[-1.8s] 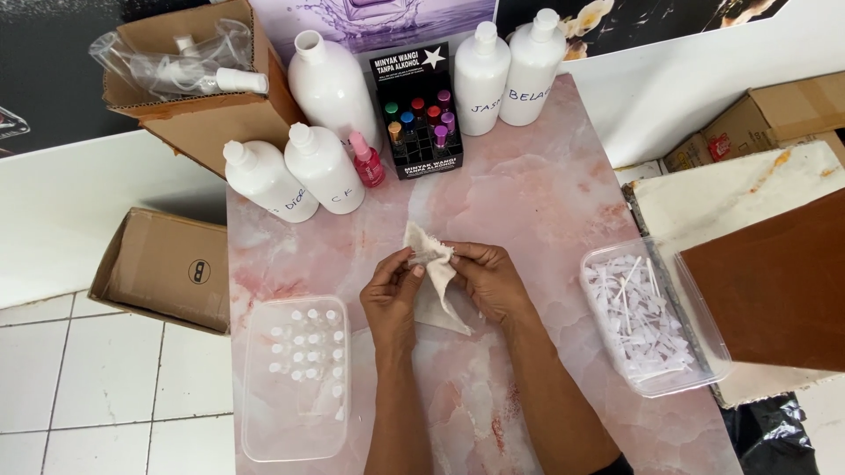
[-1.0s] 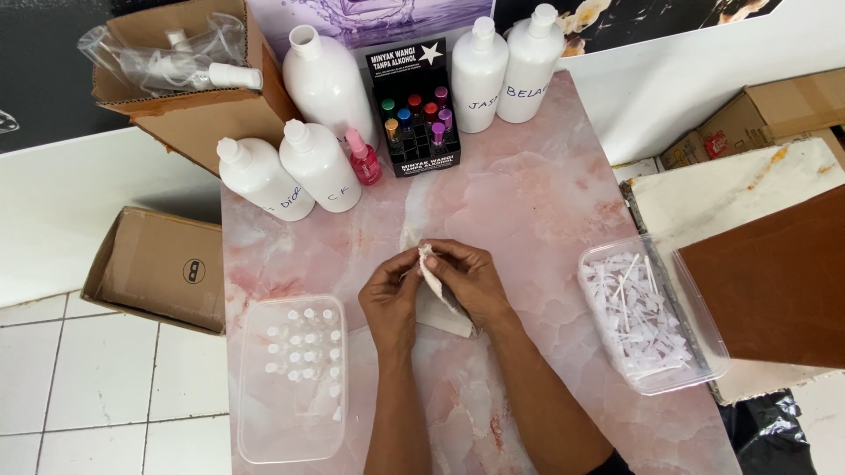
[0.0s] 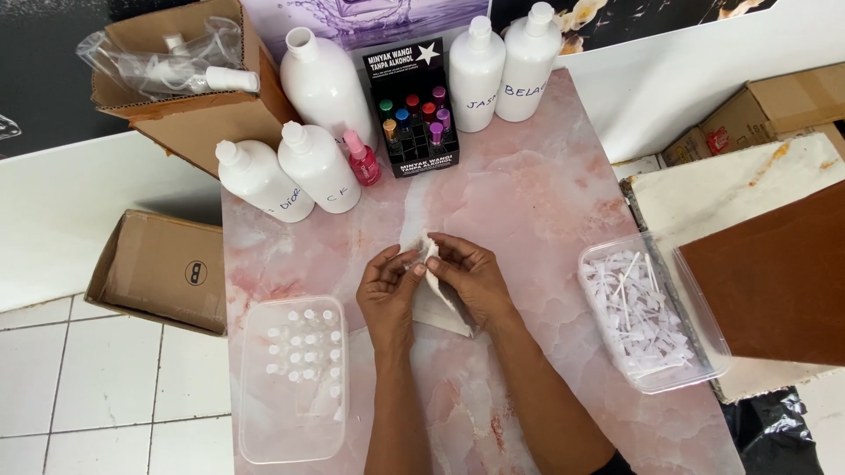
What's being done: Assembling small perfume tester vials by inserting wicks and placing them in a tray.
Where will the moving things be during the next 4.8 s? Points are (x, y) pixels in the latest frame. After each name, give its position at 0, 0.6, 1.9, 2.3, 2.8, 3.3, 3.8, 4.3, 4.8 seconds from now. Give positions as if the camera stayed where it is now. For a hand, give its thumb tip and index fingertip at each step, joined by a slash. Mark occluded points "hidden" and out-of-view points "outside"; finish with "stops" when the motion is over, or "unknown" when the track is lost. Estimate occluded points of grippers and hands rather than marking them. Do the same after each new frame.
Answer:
cream cloth: (437, 293) (431, 281) (434, 276) (422, 281) (424, 292) (431, 273) (420, 277) (423, 287) (428, 283)
left hand: (427, 264)/(400, 245) (417, 260)/(405, 250) (421, 262)/(425, 255) (406, 260)/(409, 254) (412, 263)/(415, 258) (438, 270)/(419, 246) (412, 265)/(403, 252) (414, 264)/(412, 256) (420, 263)/(420, 245)
right hand: (426, 262)/(432, 237) (423, 254)/(429, 255) (432, 248)/(429, 250) (415, 261)/(416, 252) (426, 261)/(426, 259) (430, 255)/(425, 249) (420, 267)/(414, 250) (415, 279)/(415, 271) (423, 268)/(422, 268)

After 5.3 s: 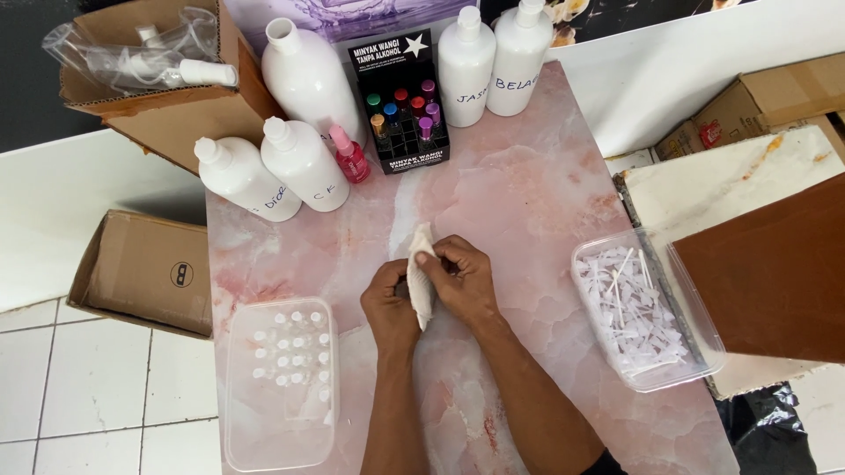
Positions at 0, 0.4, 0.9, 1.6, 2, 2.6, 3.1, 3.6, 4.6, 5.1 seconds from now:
cream cloth: (420, 276) (416, 285) (416, 286) (416, 293) (418, 291) (411, 276) (439, 255) (416, 265) (423, 293) (425, 294)
left hand: (424, 271)/(423, 262) (412, 267)/(399, 248) (397, 261)/(400, 254) (401, 260)/(402, 258) (413, 266)/(412, 258) (407, 264)/(411, 261) (400, 262)/(401, 256) (391, 259)/(393, 254) (405, 262)/(404, 258) (399, 259)/(401, 260)
right hand: (420, 256)/(422, 264) (411, 261)/(405, 259) (412, 267)/(410, 255) (408, 277)/(407, 256) (418, 269)/(419, 263) (424, 259)/(409, 262) (452, 244)/(453, 216) (409, 288)/(410, 261) (417, 264)/(408, 262) (412, 288)/(412, 261)

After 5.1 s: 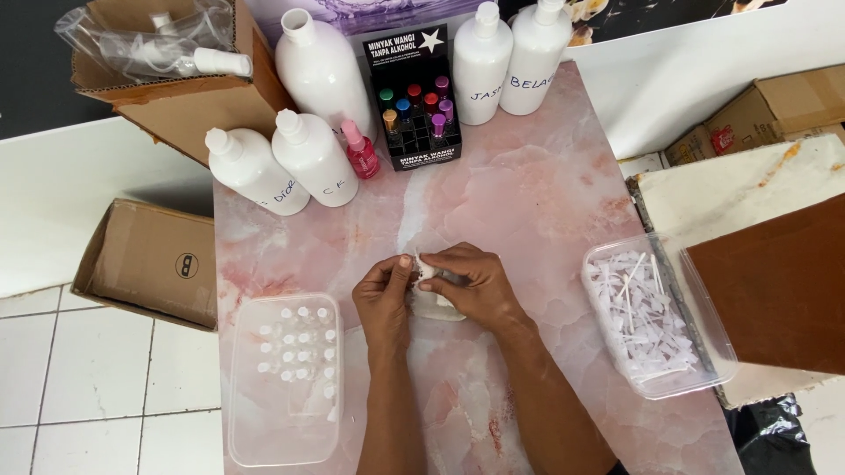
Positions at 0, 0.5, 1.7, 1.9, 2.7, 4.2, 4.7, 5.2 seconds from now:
cream cloth: (434, 293) (440, 295) (439, 288) (440, 287) (442, 284) (437, 273) (447, 306) (456, 322)
small clear glass vial: (415, 270) (431, 263) hidden hidden hidden (413, 260) (387, 258) (412, 266)
left hand: (408, 256)/(410, 257) (433, 268)/(427, 255) (433, 266)/(424, 250) (423, 261)/(421, 252) (414, 265)/(426, 255) (420, 261)/(409, 253) (389, 256)/(382, 256) (430, 265)/(418, 257)
right hand: (421, 287)/(422, 259) (423, 277)/(421, 264) (434, 262)/(441, 235) (438, 257)/(440, 259) (437, 260)/(430, 250) (435, 266)/(428, 272) (449, 282)/(443, 280) (496, 234)/(494, 227)

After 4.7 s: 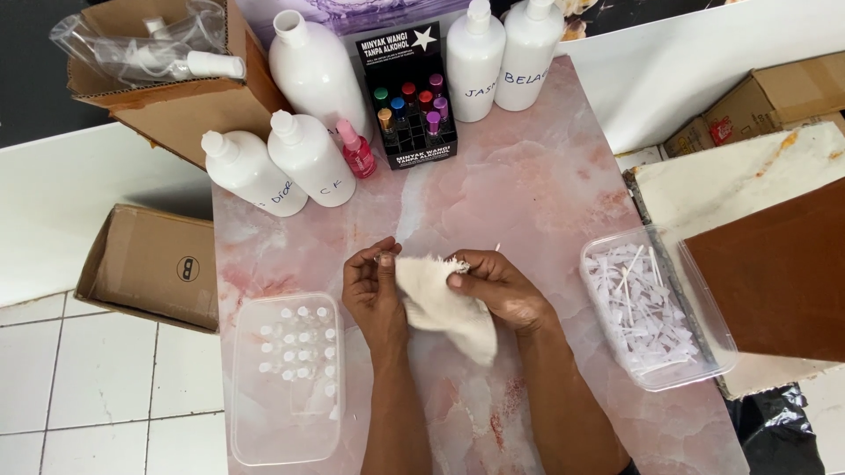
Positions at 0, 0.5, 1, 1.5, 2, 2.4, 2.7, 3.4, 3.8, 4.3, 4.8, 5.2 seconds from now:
small clear glass vial: (384, 257) (409, 264) (435, 269) (413, 263) (412, 260) (408, 259) (410, 262) (401, 258) (403, 256) (396, 259) (408, 259) (408, 263)
white cotton swab: (498, 248) (490, 260) (485, 251) (471, 238) (455, 242) (446, 245) (438, 252) (421, 257) (426, 255) (424, 255) (428, 253) (439, 252)
left hand: (386, 255)/(379, 255) (427, 263)/(414, 255) (446, 272)/(444, 257) (429, 265)/(417, 251) (417, 262)/(413, 248) (412, 261)/(408, 247) (422, 264)/(403, 244) (410, 263)/(401, 244) (404, 263)/(395, 241) (397, 261)/(385, 240) (412, 263)/(411, 250) (418, 267)/(412, 250)
right hand: (446, 280)/(440, 278) (493, 231)/(491, 224) (482, 260)/(485, 242) (494, 226)/(486, 220) (484, 229)/(477, 225) (476, 232)/(471, 227) (461, 239)/(456, 235) (440, 249)/(433, 254) (446, 243)/(439, 251) (447, 244)/(441, 250) (451, 242)/(444, 249) (459, 238)/(453, 247)

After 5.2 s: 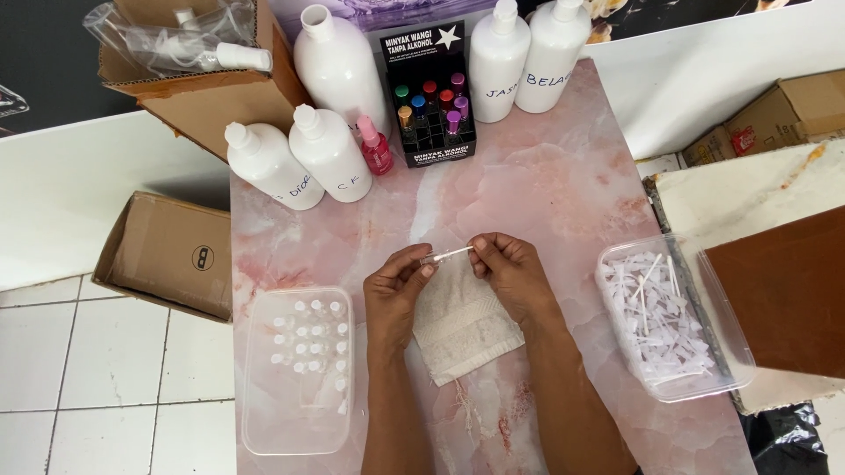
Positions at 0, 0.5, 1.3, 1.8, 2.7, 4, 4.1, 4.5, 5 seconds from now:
left hand: (433, 266)/(427, 248) (424, 261)/(422, 251) (426, 265)/(417, 244) (431, 270)/(422, 251) (427, 268)/(422, 249) (420, 268)/(414, 249) (422, 269)/(416, 249) (417, 264)/(409, 246) (414, 263)/(412, 253)
right hand: (475, 239)/(469, 247) (476, 239)/(469, 248) (470, 240)/(463, 248) (466, 241)/(457, 249) (458, 244)/(451, 251) stops

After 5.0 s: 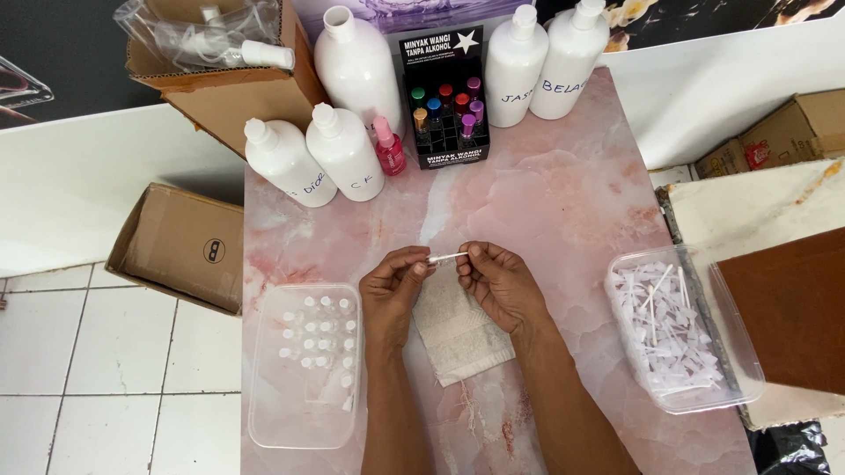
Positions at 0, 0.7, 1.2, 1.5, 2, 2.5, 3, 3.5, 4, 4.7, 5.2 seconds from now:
white cotton swab: (449, 256) (447, 259) (443, 254) (441, 256) (442, 256) (447, 246) (440, 258) (438, 254) (435, 259) (430, 263) (425, 267)
left hand: (424, 263)/(423, 253) (431, 265)/(429, 256) (427, 264)/(423, 246) (427, 264)/(420, 243) (427, 262)/(422, 244) (425, 267)/(418, 245) (428, 266)/(423, 246) (418, 260)/(412, 246) (421, 262)/(411, 241) (422, 260)/(412, 238) (408, 267)/(405, 245)
right hand: (471, 247)/(460, 249) (464, 249)/(459, 245) (463, 250)/(460, 243) (463, 248)/(459, 242) (464, 251)/(459, 243) (473, 245)/(470, 237) (460, 256)/(447, 254) (459, 267)/(447, 266) (454, 267)/(445, 265) (446, 262)/(434, 263) (441, 276)/(430, 278)

